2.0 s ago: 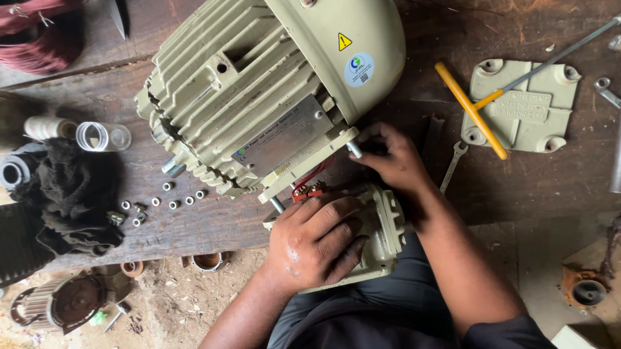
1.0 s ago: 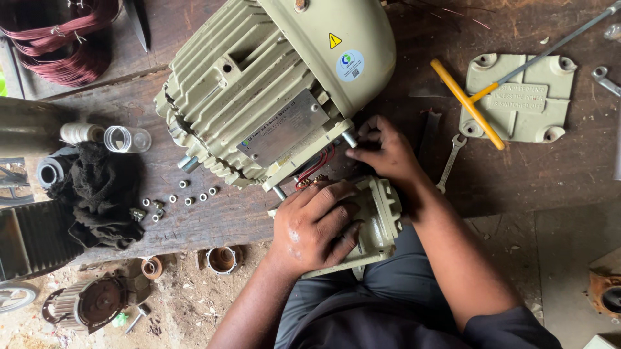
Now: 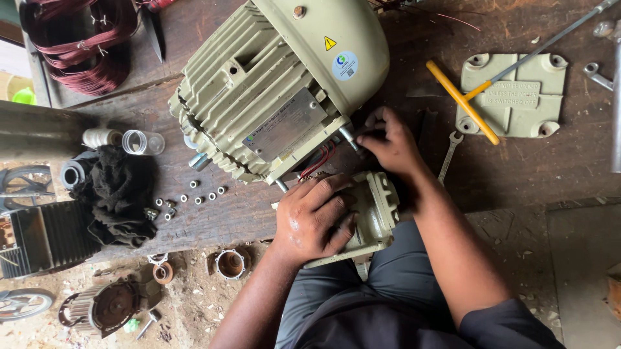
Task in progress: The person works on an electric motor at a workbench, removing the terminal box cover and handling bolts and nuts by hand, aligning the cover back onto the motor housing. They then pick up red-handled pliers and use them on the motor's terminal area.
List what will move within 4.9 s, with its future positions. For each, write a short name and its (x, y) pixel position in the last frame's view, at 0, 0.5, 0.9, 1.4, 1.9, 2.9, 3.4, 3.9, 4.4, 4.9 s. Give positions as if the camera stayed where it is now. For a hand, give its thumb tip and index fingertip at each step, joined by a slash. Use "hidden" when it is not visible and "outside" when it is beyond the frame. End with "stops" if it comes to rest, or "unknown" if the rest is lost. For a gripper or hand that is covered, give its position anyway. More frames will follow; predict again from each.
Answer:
pale green terminal box cover: (345, 218) (345, 218) (345, 218) (344, 218) (343, 218) (343, 217) (343, 215) (342, 216) (342, 213) (342, 204)
left hand: (352, 220)/(350, 201) (349, 219)/(349, 200) (349, 218)/(348, 199) (349, 218)/(348, 199) (350, 219)/(350, 199) (351, 217)/(345, 201) (351, 215)/(347, 197) (353, 217)/(348, 198) (358, 215)/(357, 198) (360, 206)/(356, 192)
right hand: (357, 142)/(369, 122) (350, 145)/(360, 123) (350, 141)/(357, 122) (350, 141)/(361, 123) (353, 140)/(363, 118) (347, 135)/(354, 113) (344, 135)/(350, 133) (349, 135)/(356, 127) (353, 132)/(359, 128) (358, 127)/(357, 123)

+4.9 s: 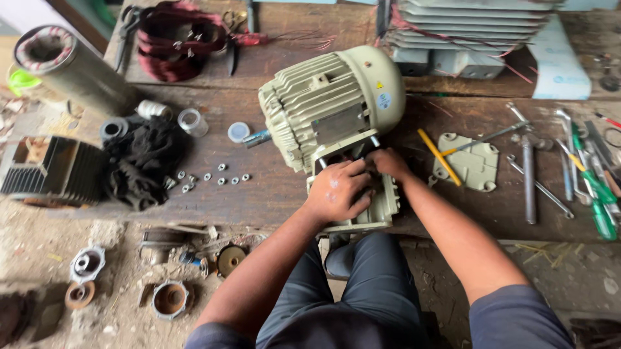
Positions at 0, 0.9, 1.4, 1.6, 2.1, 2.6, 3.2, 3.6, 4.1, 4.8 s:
left hand: (370, 197)/(369, 187) (369, 197)/(371, 187) (369, 197)/(370, 186) (369, 197)/(371, 186) (369, 197)/(371, 186) (366, 201)/(371, 183) (301, 207)/(296, 198) (296, 217)/(292, 204) (363, 175)/(362, 149) (383, 231)/(386, 193)
right hand: (360, 165)/(359, 162) (351, 161)/(357, 155) (354, 161)/(353, 161) (350, 162)/(357, 156) (352, 160)/(355, 159) (347, 163)/(353, 157) (358, 173)/(362, 170) (380, 182)/(384, 178) (390, 247)/(409, 208) (477, 239)/(505, 227)

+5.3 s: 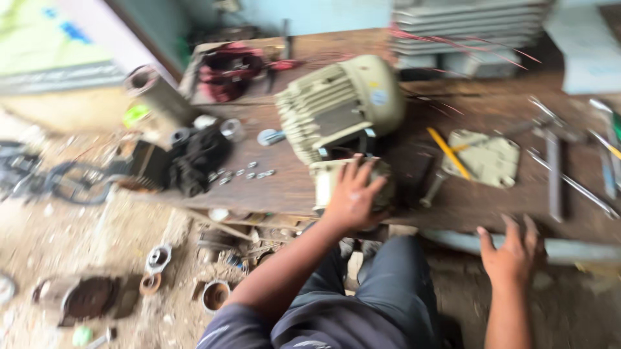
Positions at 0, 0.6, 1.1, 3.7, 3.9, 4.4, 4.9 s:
left hand: (387, 215)/(385, 176) (388, 207)/(388, 175) (424, 242)/(435, 205) (611, 216)/outside (619, 217)/outside outside outside
right hand: (479, 229)/(503, 216) (440, 191)/(452, 186) (448, 248)/(463, 244) (526, 213)/(530, 220) (525, 213)/(528, 220) (577, 165)/(580, 170) (581, 143)/(596, 145)

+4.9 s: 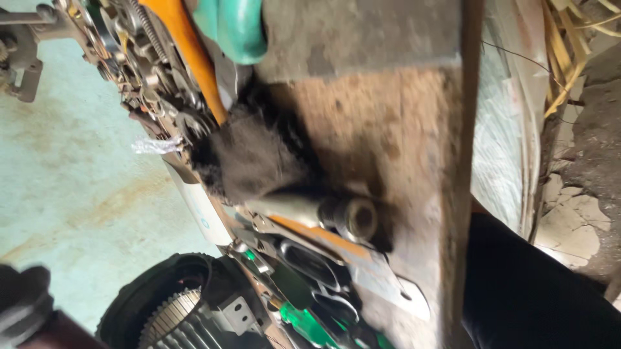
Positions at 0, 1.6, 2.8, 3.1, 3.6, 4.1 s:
right hand: (300, 124)/(298, 103) (295, 92)/(284, 72) (431, 201)/(455, 192) outside outside outside

